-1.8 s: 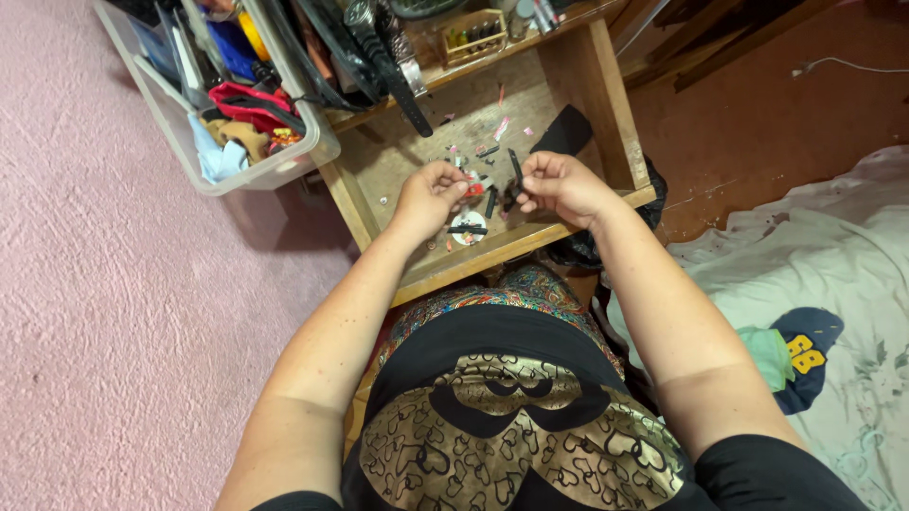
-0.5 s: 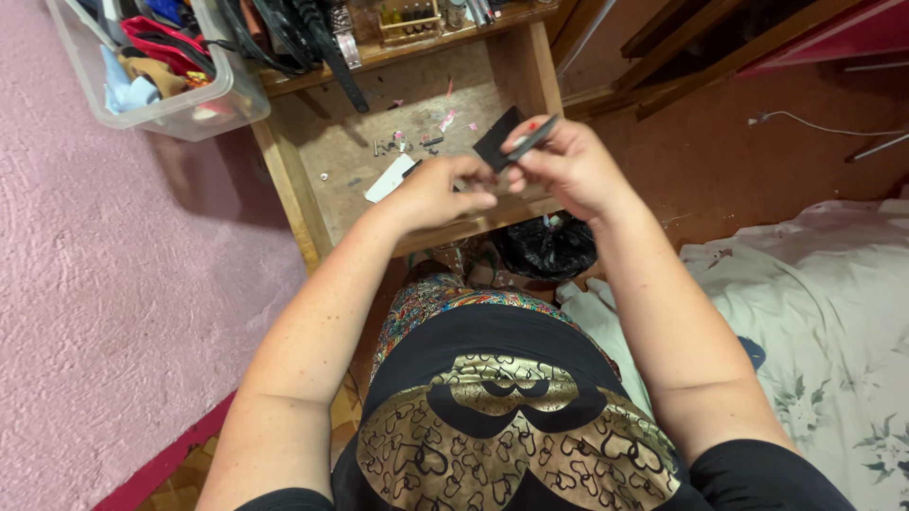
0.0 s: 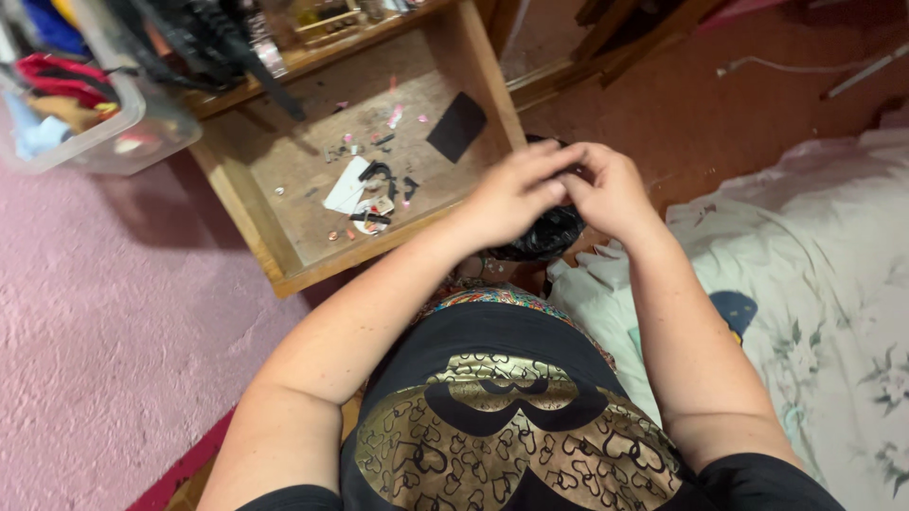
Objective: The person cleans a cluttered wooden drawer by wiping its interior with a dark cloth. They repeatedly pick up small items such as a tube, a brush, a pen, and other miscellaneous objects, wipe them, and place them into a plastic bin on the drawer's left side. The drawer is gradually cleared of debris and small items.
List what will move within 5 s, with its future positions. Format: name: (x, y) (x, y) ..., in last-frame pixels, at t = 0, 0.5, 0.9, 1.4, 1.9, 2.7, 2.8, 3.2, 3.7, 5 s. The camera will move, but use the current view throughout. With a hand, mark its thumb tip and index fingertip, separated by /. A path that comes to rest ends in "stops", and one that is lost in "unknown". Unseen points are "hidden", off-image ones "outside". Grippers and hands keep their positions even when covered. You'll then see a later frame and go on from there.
short black tube: (369, 172) (369, 172) (369, 172) (369, 172) (358, 177) (374, 174) (382, 171) (470, 161) hidden hidden
left hand: (557, 189)/(576, 148) (602, 205)/(619, 164) (603, 205)/(604, 194) (535, 207)/(532, 190) (313, 191)/(313, 177) (331, 191)/(332, 168) (334, 180)/(337, 172) (406, 190)/(407, 183) (538, 219)/(544, 209) (328, 191)/(319, 185)
right hand: (564, 176)/(560, 163) (613, 216)/(615, 195) (606, 198)/(609, 191) (579, 163)/(578, 156) (354, 182)/(341, 169) (364, 179)/(361, 175) (361, 177)/(356, 172) (459, 170)/(458, 161) (593, 209)/(597, 207) (358, 173)/(356, 167)

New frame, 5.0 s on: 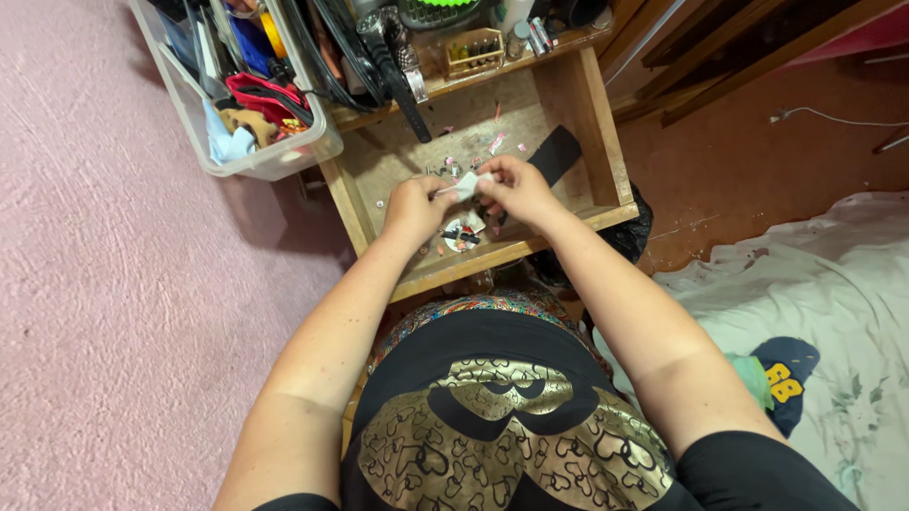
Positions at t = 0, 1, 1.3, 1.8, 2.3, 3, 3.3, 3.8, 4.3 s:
white paper slip: (466, 185) (508, 173) (509, 180) (695, 198) hidden hidden hidden hidden hidden
round white disc: (460, 234) (460, 234) (460, 234) (460, 234) (460, 234) (460, 234) (456, 234) (460, 211) (460, 211)
small beige tag: (474, 221) (474, 221) (474, 221) (474, 221) (474, 221) (474, 221) (463, 221) (473, 175) (473, 175)
left hand: (458, 200)/(448, 193) (505, 177)/(506, 164) (508, 169)/(500, 166) (673, 210)/(679, 188) (696, 228)/(700, 213) (457, 208)/(462, 201) (439, 248)/(455, 238) (433, 209)/(432, 194) (458, 196)/(459, 191)
right hand: (482, 186)/(480, 181) (520, 166)/(511, 149) (526, 178)/(507, 152) (710, 179)/(696, 178) (708, 221)/(712, 208) (534, 205)/(527, 198) (499, 232)/(483, 234) (483, 206)/(474, 195) (476, 210)/(470, 200)

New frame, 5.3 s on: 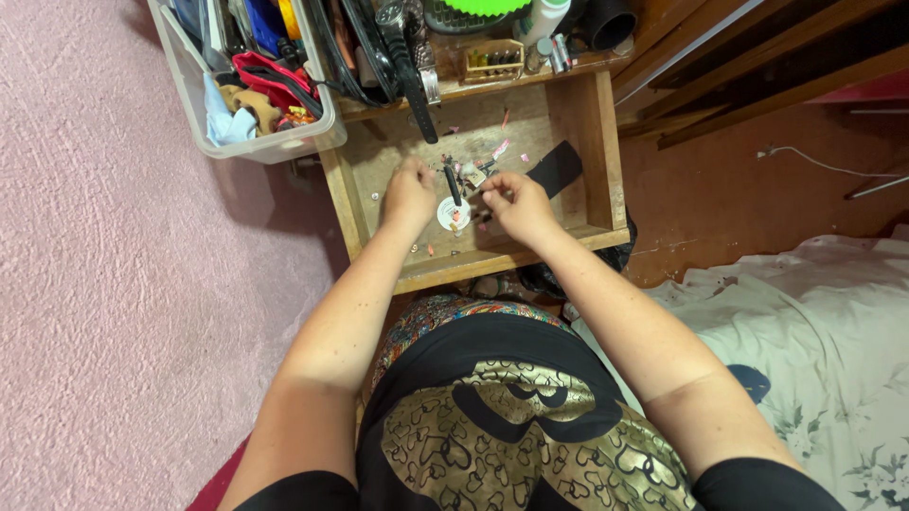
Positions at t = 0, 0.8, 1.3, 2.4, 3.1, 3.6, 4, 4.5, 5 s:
left hand: (429, 172)/(425, 173) (443, 188)/(446, 197) (388, 187)/(378, 181) (377, 206)/(387, 197) (397, 207)/(392, 198) (452, 230)/(450, 227) (464, 238)/(448, 228) (420, 153)/(418, 151) (424, 154)/(419, 138)
right hand: (485, 195)/(485, 188) (466, 187)/(463, 191) (451, 185)/(440, 193) (429, 268)/(425, 251) (452, 222)/(445, 219) (481, 213)/(472, 212) (481, 229)/(472, 226) (462, 176)/(461, 155) (462, 165)/(458, 155)

